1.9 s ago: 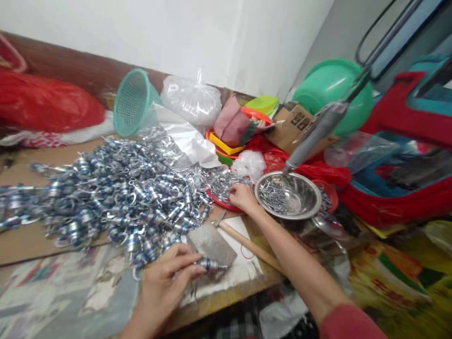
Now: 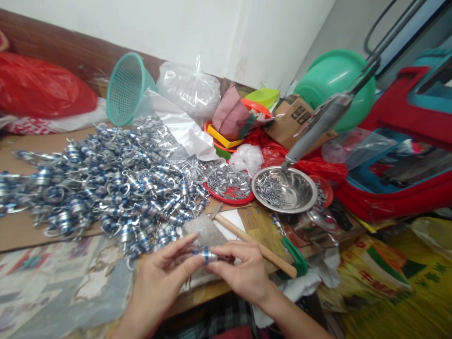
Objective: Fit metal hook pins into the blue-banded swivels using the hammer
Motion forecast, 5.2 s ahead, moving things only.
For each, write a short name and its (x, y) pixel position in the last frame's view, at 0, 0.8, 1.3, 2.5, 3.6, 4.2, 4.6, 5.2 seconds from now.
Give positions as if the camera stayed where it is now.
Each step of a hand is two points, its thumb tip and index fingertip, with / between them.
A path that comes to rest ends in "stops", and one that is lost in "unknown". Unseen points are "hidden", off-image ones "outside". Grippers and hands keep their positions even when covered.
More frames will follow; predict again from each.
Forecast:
wooden-handled hammer: (253, 244) (253, 244) (253, 244) (248, 241) (252, 235) (247, 232) stops
blue-banded metal swivel: (205, 255) (200, 261) (201, 261) (201, 263) (202, 262) (203, 253) (195, 248) (200, 255)
left hand: (203, 254)/(198, 236) (201, 252)/(193, 222) (199, 253)/(186, 217) (200, 253)/(188, 219) (201, 255)/(199, 248) (198, 254)/(203, 251) (196, 252)/(195, 232) (194, 259)/(205, 249)
right hand: (207, 267)/(205, 258) (229, 192)/(228, 188) (211, 252)/(197, 255) (241, 236)/(238, 231) (242, 235)/(236, 220) (229, 188)/(231, 182) (199, 247)/(197, 247) (203, 254)/(200, 257)

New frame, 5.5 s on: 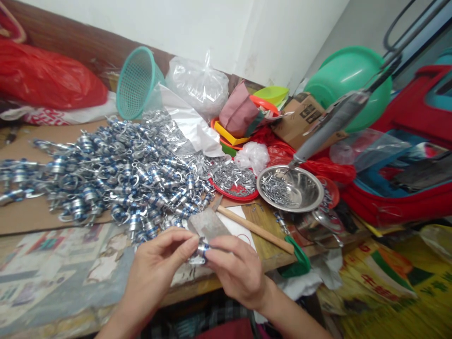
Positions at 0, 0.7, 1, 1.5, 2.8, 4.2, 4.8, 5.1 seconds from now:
left hand: (196, 242)/(200, 246) (205, 245)/(197, 221) (207, 245)/(199, 222) (201, 246)/(192, 224) stops
right hand: (212, 267)/(204, 253) (214, 236)/(211, 235) (234, 185)/(234, 175) (240, 192)/(234, 191) (208, 238)/(202, 242) (224, 240)/(209, 239) (197, 239)/(196, 239) (223, 221)/(218, 216)

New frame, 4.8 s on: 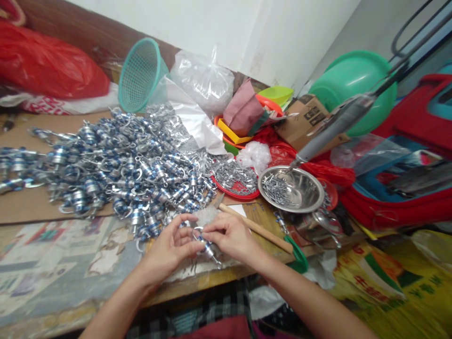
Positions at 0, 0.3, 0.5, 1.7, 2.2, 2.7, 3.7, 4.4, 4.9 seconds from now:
wooden-handled hammer: (254, 226) (254, 226) (251, 226) (257, 228) (252, 223) (265, 231) stops
right hand: (200, 235)/(198, 235) (226, 218)/(221, 213) (244, 227)/(242, 220) (250, 224)/(248, 215) (248, 213)/(244, 206) (231, 182)/(227, 182) (210, 236)/(207, 240) (226, 264)/(211, 258) (214, 253)/(204, 243)

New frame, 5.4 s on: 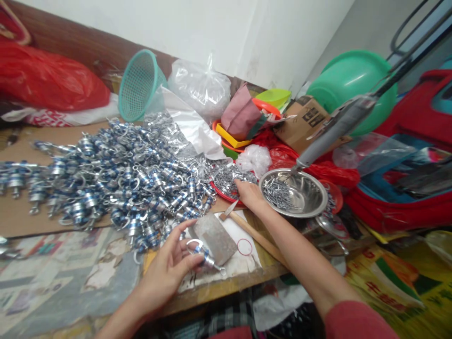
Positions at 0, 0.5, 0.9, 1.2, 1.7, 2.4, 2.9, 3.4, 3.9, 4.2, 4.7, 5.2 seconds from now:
wooden-handled hammer: (260, 239) (260, 239) (260, 239) (260, 239) (261, 241) (263, 241) (272, 251) stops
blue-banded metal swivel: (205, 256) (204, 254) (202, 251) (203, 255) (205, 255) (206, 257) (211, 254) (214, 252) (211, 248) (215, 251) (207, 260) (204, 256)
left hand: (203, 249)/(196, 223) (202, 250)/(196, 220) (203, 251)/(198, 221) (203, 251)/(199, 222) (202, 251)/(198, 222) (201, 251)/(202, 239) (204, 251)/(207, 251) (203, 249)/(207, 245) (204, 248)/(207, 239) (203, 250)/(207, 247) (203, 250)/(205, 249) (200, 246)/(191, 223)
right hand: (240, 191)/(234, 184) (225, 211)/(220, 212) (210, 255)/(197, 250) (225, 252)/(206, 242) (254, 241)/(248, 224) (250, 241)/(247, 225) (233, 188)/(234, 184) (239, 190)/(234, 189) (210, 242)/(209, 244) (211, 254)/(211, 244) (217, 262)/(205, 260) (238, 197)/(228, 189)

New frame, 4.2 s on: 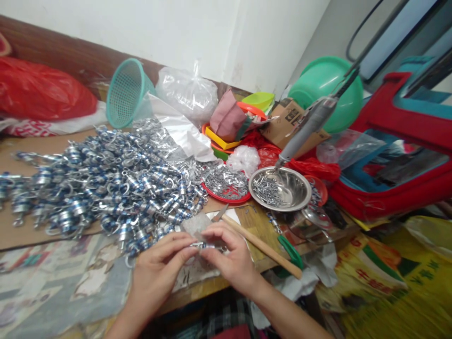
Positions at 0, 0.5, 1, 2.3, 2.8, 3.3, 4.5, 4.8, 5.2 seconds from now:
wooden-handled hammer: (259, 244) (259, 244) (259, 244) (259, 244) (252, 235) (257, 260) (245, 233) stops
blue-banded metal swivel: (203, 246) (196, 254) (195, 254) (192, 251) (196, 255) (196, 255) (111, 249) stops
left hand: (193, 248)/(197, 245) (192, 247)/(196, 247) (191, 244)/(183, 224) (191, 245)/(183, 220) (191, 245)/(183, 219) (192, 245)/(183, 217) (197, 252)/(203, 251) (196, 254)/(194, 237) (197, 257)/(205, 247)
right hand: (201, 250)/(201, 241) (206, 257)/(195, 255) (229, 197)/(218, 190) (193, 265)/(196, 263) (242, 232)/(239, 225) (236, 253)/(218, 232) (227, 189)/(225, 189) (214, 235)/(203, 236) (214, 251)/(200, 257)

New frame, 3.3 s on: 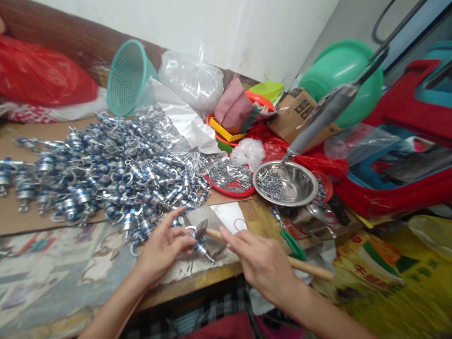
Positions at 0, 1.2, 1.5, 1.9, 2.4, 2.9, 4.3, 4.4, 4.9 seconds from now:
wooden-handled hammer: (263, 253) (251, 226) stops
blue-banded metal swivel: (200, 246) (115, 239) stops
blue-banded metal swivel: hidden (209, 244) (206, 241) (205, 245) (210, 246) (208, 241) (209, 250) (205, 257) (202, 244)
left hand: (196, 236)/(186, 209) (201, 243)/(207, 243) (200, 245)/(198, 229) (202, 248)/(209, 239) (204, 247)/(206, 247) (200, 246)/(205, 244) (201, 253)/(206, 260) (200, 253)/(207, 259) (204, 245)/(191, 222)
right hand: (240, 246)/(222, 224) (231, 182)/(229, 182) (218, 227)/(207, 228) (218, 243)/(204, 248) (224, 259)/(211, 257) (223, 258)/(211, 252) (225, 265)/(211, 262) (225, 261)/(209, 262) (215, 234)/(210, 232)

